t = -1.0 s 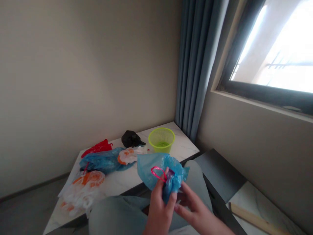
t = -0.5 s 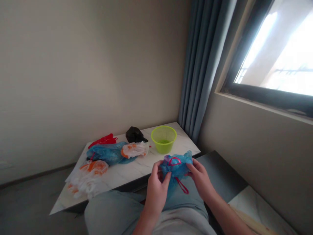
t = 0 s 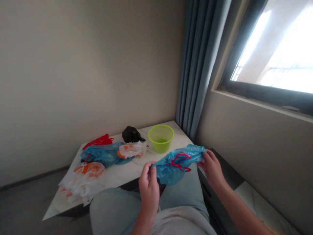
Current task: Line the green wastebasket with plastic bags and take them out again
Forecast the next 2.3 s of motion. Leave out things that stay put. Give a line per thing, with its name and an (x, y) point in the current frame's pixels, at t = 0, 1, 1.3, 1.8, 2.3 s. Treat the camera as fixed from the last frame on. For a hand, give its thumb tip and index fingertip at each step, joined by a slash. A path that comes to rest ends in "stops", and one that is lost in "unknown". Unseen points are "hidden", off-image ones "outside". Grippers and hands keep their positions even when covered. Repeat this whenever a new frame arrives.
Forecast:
blue plastic bag with red drawstring: (176, 164) (180, 180) (181, 181) (175, 178) (180, 172)
left hand: (154, 166)/(157, 166) (167, 177)/(161, 176) (174, 180)/(174, 170) (146, 179)/(148, 170) (145, 178)/(145, 173)
right hand: (202, 151)/(203, 151) (193, 164)/(193, 162) (190, 189)/(182, 176) (206, 165)/(200, 157) (213, 157)/(211, 152)

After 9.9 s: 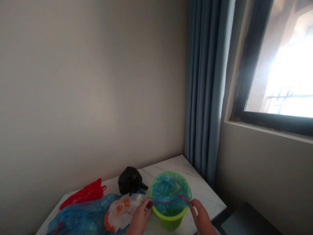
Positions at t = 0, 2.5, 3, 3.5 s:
right hand: (190, 206)/(189, 207) (200, 232)/(199, 234) stops

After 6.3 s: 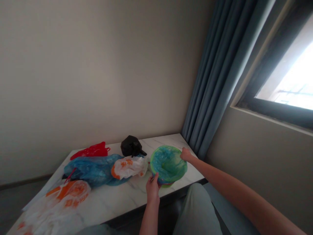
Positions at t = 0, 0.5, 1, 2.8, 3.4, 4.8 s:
left hand: (158, 172)/(157, 174) (156, 173)/(152, 170) (161, 174)/(158, 174) (163, 177)/(161, 179) (162, 177)/(161, 178) (165, 182)/(163, 188)
right hand: (177, 153)/(178, 150) (184, 156)/(184, 157) (182, 167)/(183, 168) (181, 159)/(179, 152) (175, 159)/(176, 155) (177, 146)/(178, 146)

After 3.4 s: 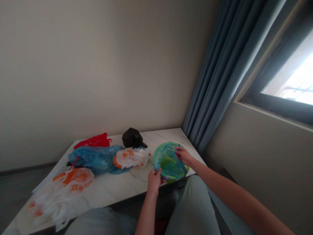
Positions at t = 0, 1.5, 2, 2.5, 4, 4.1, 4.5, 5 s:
blue plastic bag with red drawstring: (170, 161) (168, 160) (168, 160) (168, 160) (167, 156) (166, 157) (166, 157) (169, 152)
left hand: (161, 168)/(160, 170) (164, 173)/(162, 179) (161, 170)/(161, 177) (160, 170)/(160, 177) (150, 151)/(148, 153) (150, 150)/(148, 152) (152, 146)/(151, 148) unknown
right hand: (175, 152)/(176, 149) (177, 140)/(178, 140) (174, 141)/(176, 142) (175, 139)/(175, 141) (186, 143)/(187, 144) (186, 144)/(186, 145) (185, 147)/(183, 147) (187, 147)/(188, 141)

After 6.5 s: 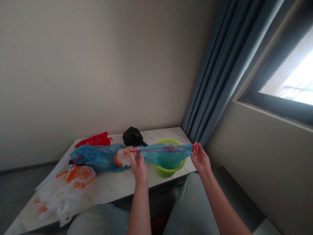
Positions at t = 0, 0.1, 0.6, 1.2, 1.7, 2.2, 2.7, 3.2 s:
blue plastic bag with red drawstring: (166, 155) (166, 155) (172, 163) (172, 166) (173, 167) (170, 166) (170, 168) (169, 166)
left hand: (142, 152)/(132, 148) (140, 153)/(133, 149) (161, 153)/(161, 152) (173, 158)/(173, 160) (172, 157)/(170, 155) (168, 155)/(168, 156) (170, 158)/(169, 160) (166, 153)/(168, 152)
right hand: (199, 147)/(199, 145) (197, 147)/(198, 145) (182, 150)/(182, 149) (171, 157)/(169, 160) (173, 151)/(174, 159) (168, 151)/(171, 160) (166, 151)/(167, 156) (172, 158)/(170, 157)

